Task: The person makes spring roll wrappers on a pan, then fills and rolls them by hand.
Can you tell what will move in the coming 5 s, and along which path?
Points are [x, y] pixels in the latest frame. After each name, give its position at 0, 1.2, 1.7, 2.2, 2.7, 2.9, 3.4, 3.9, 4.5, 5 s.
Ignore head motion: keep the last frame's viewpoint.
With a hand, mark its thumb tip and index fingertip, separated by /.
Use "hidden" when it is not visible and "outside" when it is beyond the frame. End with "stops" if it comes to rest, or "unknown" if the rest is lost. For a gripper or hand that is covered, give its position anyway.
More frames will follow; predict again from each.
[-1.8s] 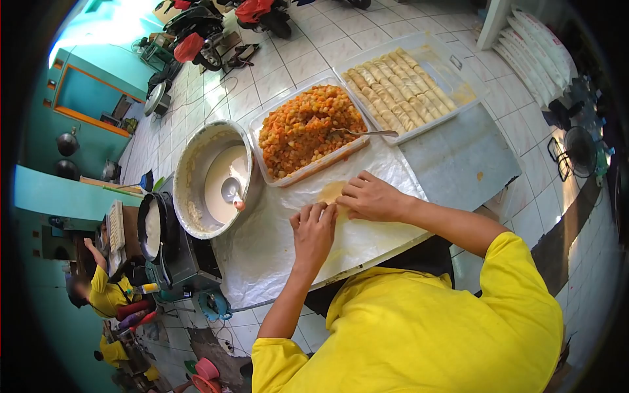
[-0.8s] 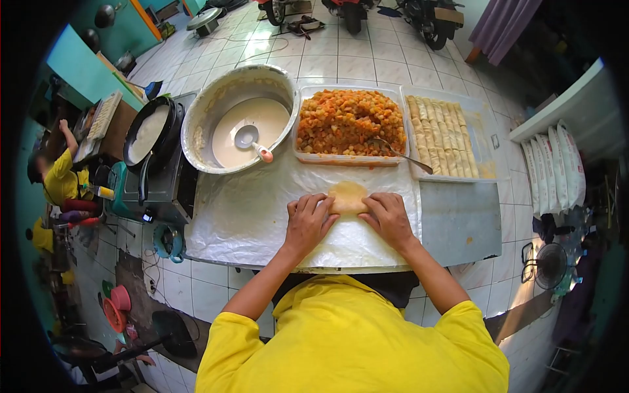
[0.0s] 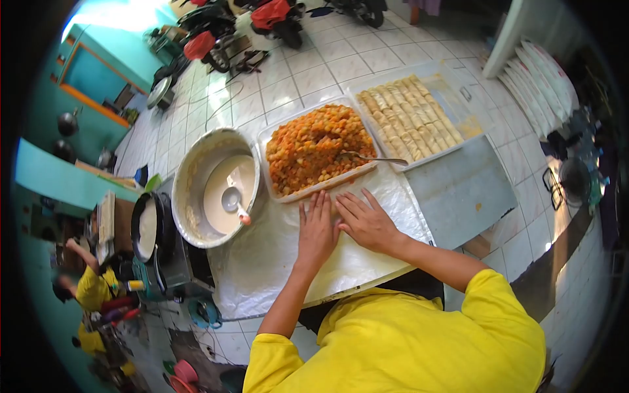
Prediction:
pale spring roll: [335, 213] [459, 91] [429, 89] [427, 89] [427, 87] [427, 87] hidden hidden hidden hidden
thin round spring roll wrapper: [147, 228] [147, 228] [147, 228] [147, 228] [147, 228] [147, 228] [147, 228] [147, 228] [146, 231] [156, 246]
black frying pan: [147, 228] [147, 228] [147, 228] [147, 228] [147, 228] [147, 228] [147, 228] [147, 228] [148, 228] [174, 226]
left hand: [340, 224]/[328, 198] [315, 260]/[307, 247] [311, 262]/[308, 253] stops
right hand: [341, 226]/[339, 202] [451, 85]/[453, 81] [421, 83]/[427, 82] stops

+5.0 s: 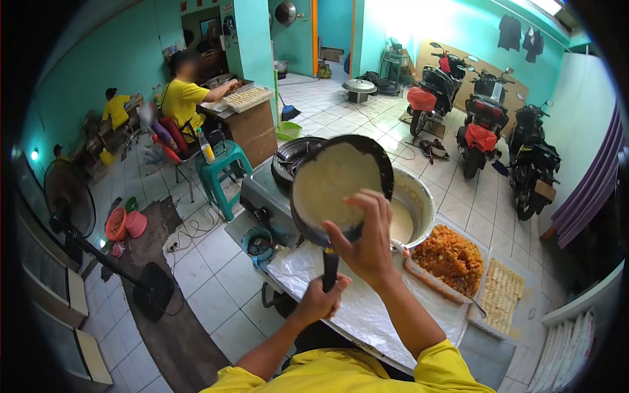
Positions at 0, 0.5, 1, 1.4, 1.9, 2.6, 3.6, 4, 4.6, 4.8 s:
thin round spring roll wrapper: [336, 185] [364, 203] [375, 222] [409, 318] [411, 332] stops
black frying pan: [342, 189] [353, 211] [339, 227] [281, 231] [256, 224] [272, 188] [386, 196] [383, 185] [383, 198] [382, 198]
metal ladle with orange-tipped handle: [398, 246] [398, 246] [398, 246] [398, 246] [388, 231] [383, 217] [409, 187] [406, 187] [410, 203] [424, 204]
left hand: [346, 279]/[345, 283] [356, 294]/[350, 299] [353, 303]/[350, 307] [327, 310]/[325, 313] [309, 298]/[308, 302] [304, 268]/[302, 274] [371, 247]/[373, 256] [374, 227]/[370, 239] [380, 226]/[383, 235] [392, 220]/[390, 223]
right hand: [330, 226]/[348, 200] [342, 225]/[369, 203] [375, 258]/[382, 251] [443, 336]/[448, 331] [388, 240]/[399, 230] [404, 216]/[403, 211] [422, 199]/[426, 188] [423, 233]/[424, 215] [431, 269]/[427, 254] [437, 263]/[436, 244]

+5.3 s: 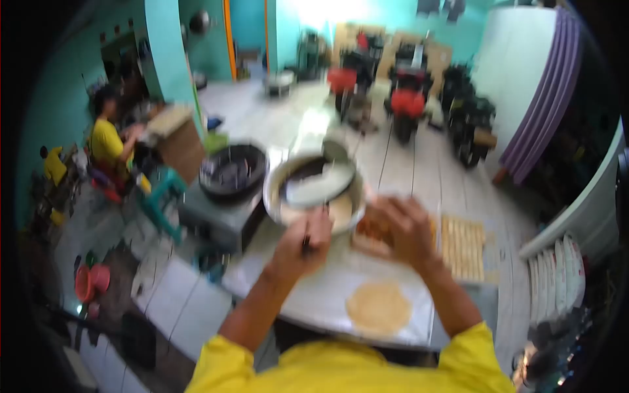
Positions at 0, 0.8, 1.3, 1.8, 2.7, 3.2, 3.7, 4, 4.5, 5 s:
black frying pan: [317, 184] [314, 182] [219, 179] [255, 184] [327, 210] [334, 213] [337, 215] stops
metal ladle with orange-tipped handle: [352, 172] [353, 142] [340, 200] [367, 185] [363, 198] [366, 199] [366, 198] [362, 197] [356, 197] [355, 199]
left hand: [318, 208]/[314, 216] [296, 262]/[301, 270] [255, 265]/[251, 269] [263, 258]/[259, 267] [310, 276]/[306, 284] [311, 277]/[314, 285] [311, 280]/[313, 289] [309, 281]/[314, 289] [308, 281]/[312, 288] [301, 282]/[307, 290]
right hand: [372, 222]/[367, 205] [381, 188]/[382, 168] [351, 215]/[348, 207] [387, 194]/[387, 186] [389, 225]/[390, 210] [396, 235]/[391, 220] [400, 229]/[395, 212] [398, 229]/[390, 213] [390, 229]/[382, 219] [391, 231]/[381, 224]

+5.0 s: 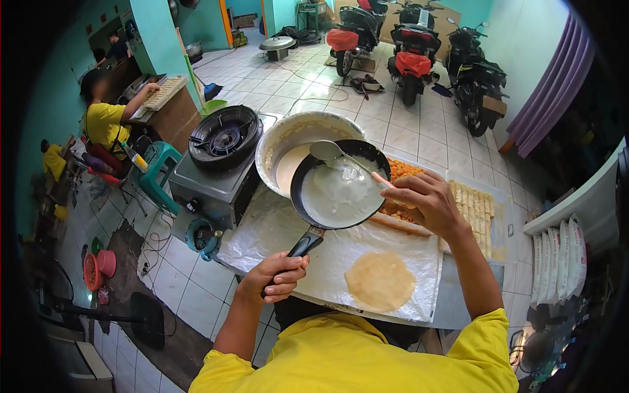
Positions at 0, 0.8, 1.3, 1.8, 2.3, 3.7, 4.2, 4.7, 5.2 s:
thin round spring roll wrapper: [380, 281] [380, 281] [380, 281] [380, 281] [380, 280] [371, 268] stops
black frying pan: [340, 185] [297, 176] [220, 127] stops
metal ladle with orange-tipped handle: [356, 163] [362, 166] [326, 175] [320, 185] stops
metal spoon: [446, 233] [446, 233] [446, 233] [446, 233] [446, 233] [432, 201] [431, 213] [391, 270] [406, 249]
left hand: [297, 257]/[303, 265] [282, 258]/[282, 265] [215, 158]/[216, 162] [254, 220]/[282, 226] [369, 262]/[377, 246] [354, 295]/[361, 288] [355, 291]/[360, 285] [360, 275]/[359, 266] [362, 275]/[359, 266]
right hand: [395, 201]/[383, 193] [390, 210]/[389, 195] [333, 190]/[335, 178] [385, 252]/[390, 235] [398, 273]/[404, 268] [448, 213]/[441, 206] [442, 216]/[438, 214] [406, 282]/[403, 274] [424, 258]/[418, 255]

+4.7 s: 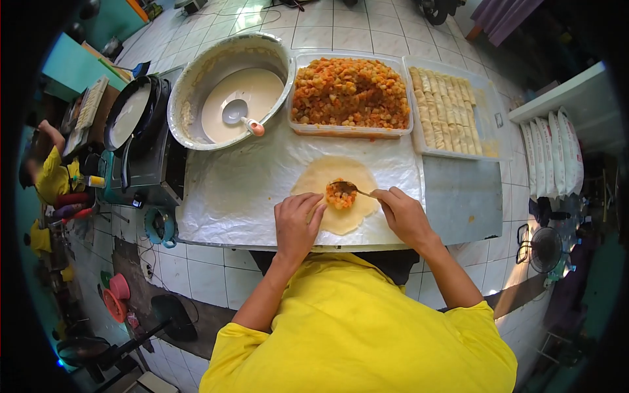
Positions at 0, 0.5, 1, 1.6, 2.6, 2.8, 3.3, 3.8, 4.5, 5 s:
metal spoon: [360, 192] [371, 162] [398, 119] stops
left hand: [322, 208]/[319, 198] [324, 208]/[317, 198] [341, 214]/[344, 189] [330, 207]/[330, 195] [310, 207]/[303, 195] [313, 216]/[311, 206] [295, 216]/[293, 203] [320, 209]/[311, 179] [346, 194]/[359, 170] [346, 193]/[356, 192]
right hand: [382, 203]/[375, 195] [395, 171]/[388, 167] [354, 210]/[353, 189] [344, 208]/[342, 197] [345, 149]/[340, 117] [323, 162]/[311, 141] [315, 196]/[307, 192] [334, 188]/[331, 174] [374, 196]/[382, 179] [355, 215]/[362, 205]

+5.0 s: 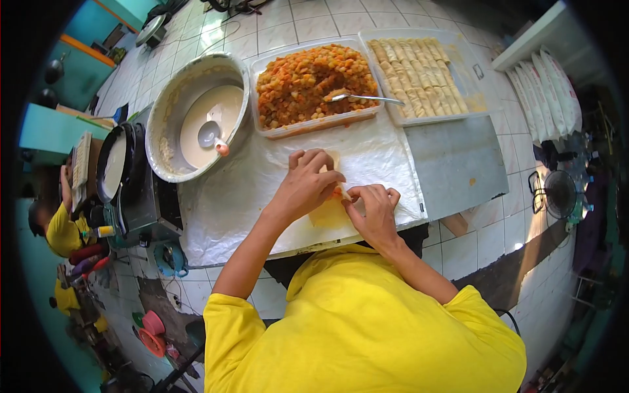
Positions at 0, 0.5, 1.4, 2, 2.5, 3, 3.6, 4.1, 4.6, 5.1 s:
thin round spring roll wrapper: [329, 194] [321, 190] [319, 191] [318, 191] [316, 176] [315, 175] [317, 176] [315, 173] stops
left hand: [331, 187]/[339, 182] [313, 200]/[330, 186] [306, 205]/[309, 189] [305, 225]/[309, 213] [302, 186]/[295, 185] [318, 199]/[312, 186] [312, 202]/[312, 183] [308, 186]/[309, 176] [308, 193]/[303, 175] [318, 220]/[308, 197]
right hand: [345, 206]/[350, 194] [337, 165]/[343, 159] [332, 189]/[330, 178] [350, 211]/[338, 197] [333, 180]/[336, 170] [329, 197]/[324, 183] [332, 198]/[329, 182] [327, 186]/[325, 170] [336, 185]/[332, 167] [337, 205]/[330, 184]

